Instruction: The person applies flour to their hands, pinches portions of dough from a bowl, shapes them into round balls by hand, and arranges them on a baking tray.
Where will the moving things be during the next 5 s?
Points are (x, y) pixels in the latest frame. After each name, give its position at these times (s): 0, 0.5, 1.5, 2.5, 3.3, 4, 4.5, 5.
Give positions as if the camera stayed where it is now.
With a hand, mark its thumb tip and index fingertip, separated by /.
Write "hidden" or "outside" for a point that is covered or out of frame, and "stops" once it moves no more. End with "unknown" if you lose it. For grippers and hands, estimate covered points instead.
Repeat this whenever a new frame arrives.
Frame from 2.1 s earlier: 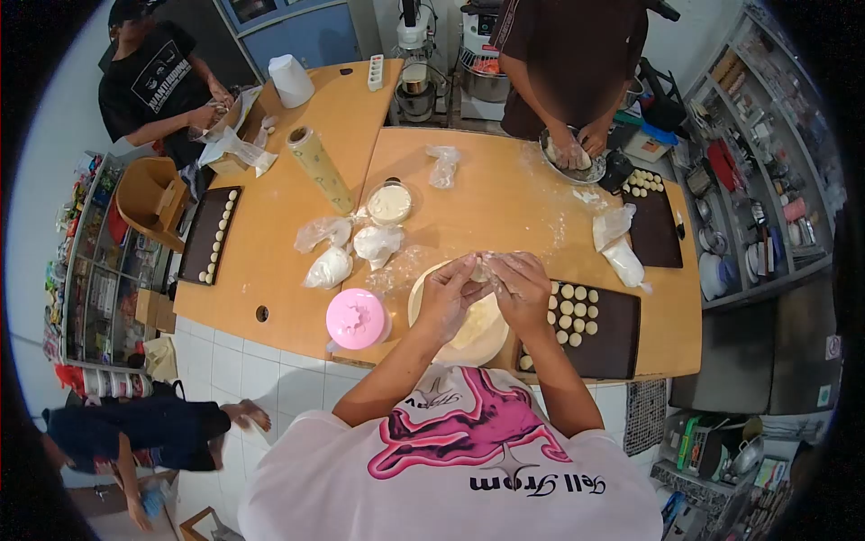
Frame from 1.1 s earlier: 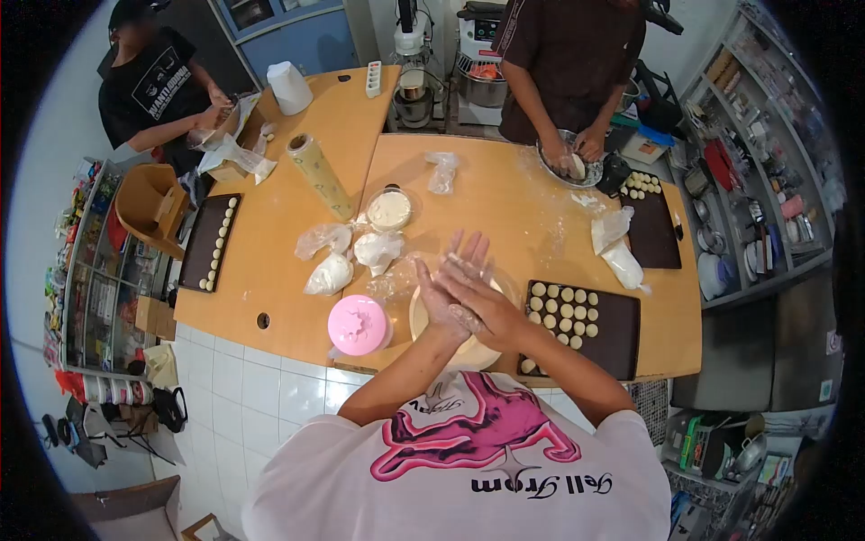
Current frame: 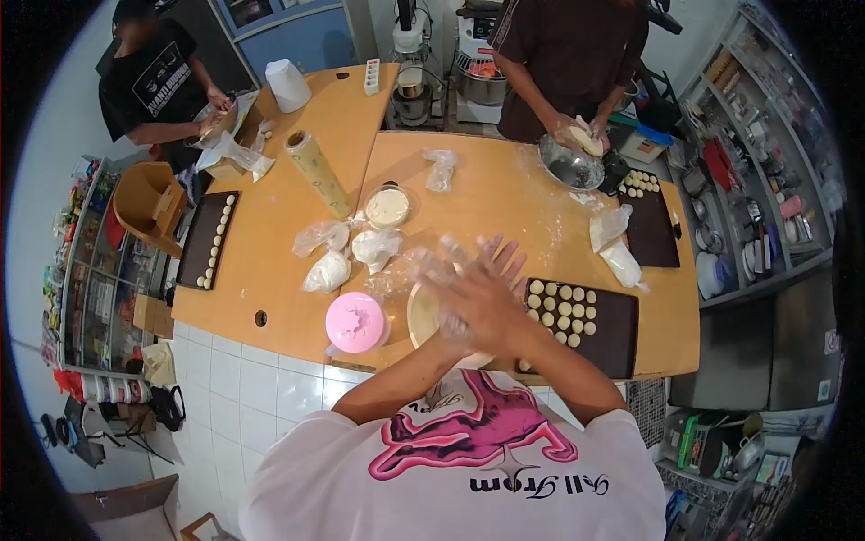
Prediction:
left hand: (441, 257)/(493, 233) (427, 247)/(475, 219) (442, 254)/(503, 227) (443, 255)/(500, 230) (441, 257)/(484, 232) (454, 261)/(496, 240) (429, 255)/(482, 229) unknown
right hand: (445, 312)/(425, 269) (461, 287)/(443, 245) (458, 303)/(434, 265) (466, 307)/(441, 276) (460, 318)/(433, 294) (451, 324)/(426, 298) (461, 307)/(436, 278) (446, 322)/(420, 294)

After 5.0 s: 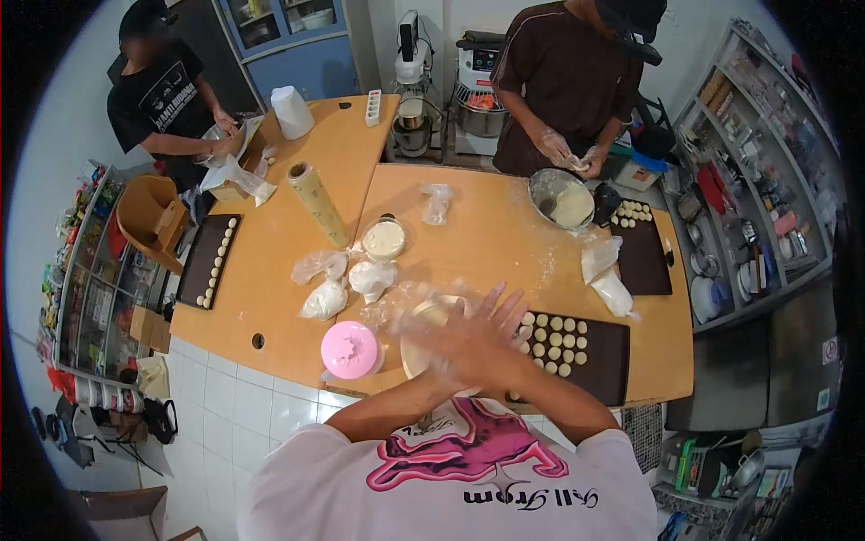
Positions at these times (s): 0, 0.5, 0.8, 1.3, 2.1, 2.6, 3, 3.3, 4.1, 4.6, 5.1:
right hand: (434, 353)/(410, 325) (446, 359)/(412, 338) (444, 356)/(412, 335) (447, 329)/(430, 303) (434, 354)/(407, 332) (453, 324)/(428, 303) (456, 317)/(441, 297) (454, 316)/(431, 287) (442, 356)/(418, 326) (446, 332)/(421, 304) (429, 345)/(404, 315)

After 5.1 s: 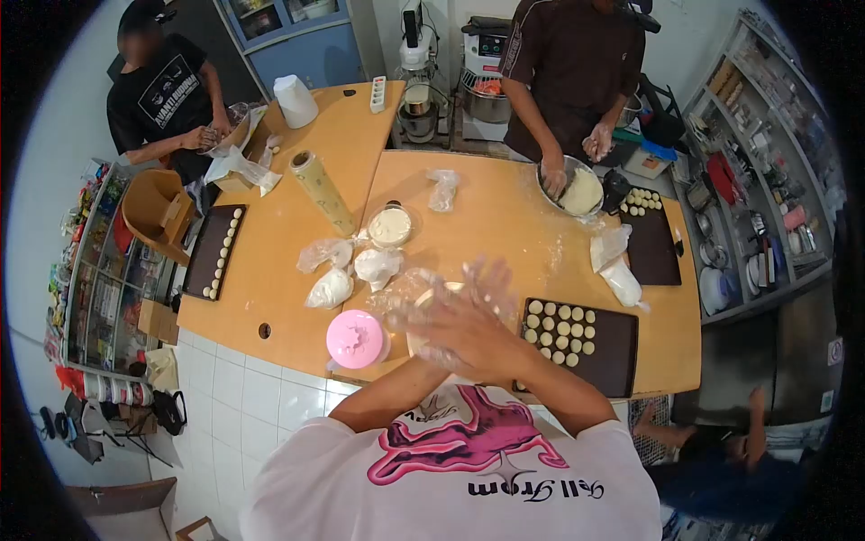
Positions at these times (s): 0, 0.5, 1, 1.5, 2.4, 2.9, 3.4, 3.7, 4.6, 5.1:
left hand: (428, 280)/(478, 253) (422, 264)/(460, 234) (430, 272)/(469, 240) (414, 271)/(456, 237) (431, 281)/(474, 253) (420, 267)/(461, 241) (463, 284)/(484, 278) (445, 289)/(478, 277) (455, 289)/(468, 278) (455, 289)/(470, 286)
right hand: (433, 336)/(408, 305) (447, 311)/(421, 271) (435, 344)/(406, 314) (446, 313)/(421, 281) (438, 332)/(413, 307) (451, 329)/(426, 300) (489, 271)/(488, 236) (473, 325)/(470, 283) (475, 311)/(478, 283) (471, 312)/(475, 291)

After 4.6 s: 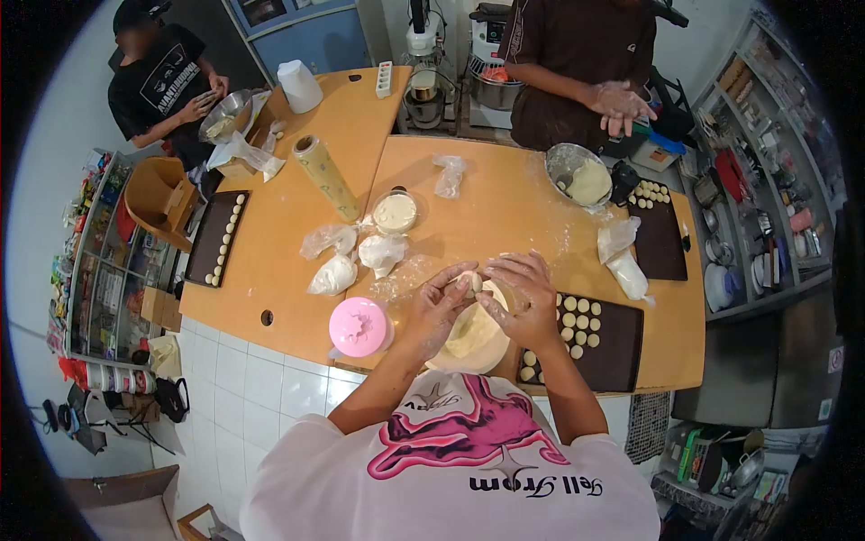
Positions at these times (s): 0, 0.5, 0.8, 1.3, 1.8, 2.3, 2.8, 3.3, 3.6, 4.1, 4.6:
small dough ball: (470, 281) (476, 283) (478, 283) (481, 283) (481, 289) (483, 300) (530, 313) (587, 370) (573, 368) stops
left hand: (462, 279)/(475, 268) (462, 279)/(477, 276) (465, 279)/(480, 279) (472, 279)/(478, 278) (479, 299)/(480, 274) (477, 315)/(483, 285) (469, 322)/(472, 283) (463, 322)/(467, 309) (458, 321)/(462, 311) stops
right hand: (482, 302)/(486, 273) (477, 303)/(483, 282) (479, 299)/(485, 282) (487, 295)/(494, 277) (495, 289)/(482, 279) (494, 293)/(481, 291) (539, 309)/(525, 305) (584, 361)/(583, 365) (568, 373)/(580, 363) stops

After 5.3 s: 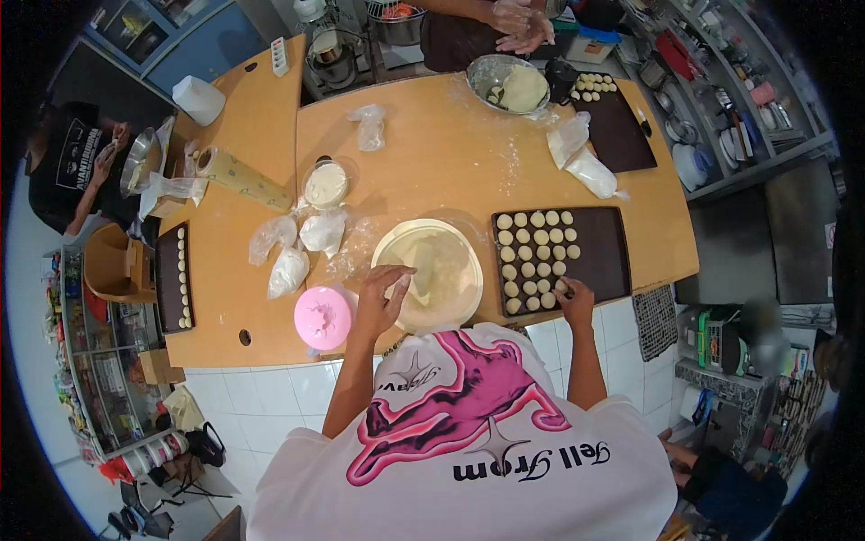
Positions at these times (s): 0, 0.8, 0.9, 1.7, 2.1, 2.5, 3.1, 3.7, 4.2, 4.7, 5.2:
right hand: (555, 293)/(563, 278) (560, 296)/(568, 280) (560, 294)/(567, 278) (545, 296)/(551, 277) (537, 293)/(546, 278) (538, 293)/(550, 277) (526, 297)/(533, 281) (526, 297)/(533, 280) (534, 307)/(547, 294) (543, 301)/(559, 298) (556, 288)/(567, 274)

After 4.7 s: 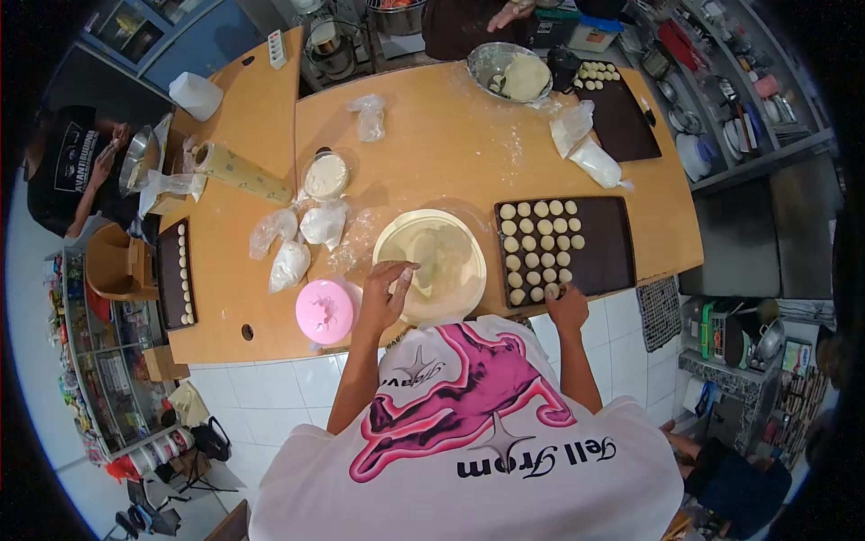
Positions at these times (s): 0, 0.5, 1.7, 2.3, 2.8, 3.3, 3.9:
large lump of dough: (426, 258) (426, 258) (466, 270) (437, 262) (427, 257) (432, 265) (434, 272)
left hand: (410, 272)/(415, 267) (409, 268)/(414, 264) (436, 259)/(408, 237) (441, 268)/(426, 247) (436, 241)/(443, 243) (431, 235)/(438, 258) (433, 245)/(438, 265)
right hand: (547, 292)/(563, 290) (560, 279)/(571, 265) (462, 270)/(459, 257) (435, 288)/(428, 250) (420, 284)/(419, 248) (428, 292)/(429, 270) (428, 297)/(427, 277)

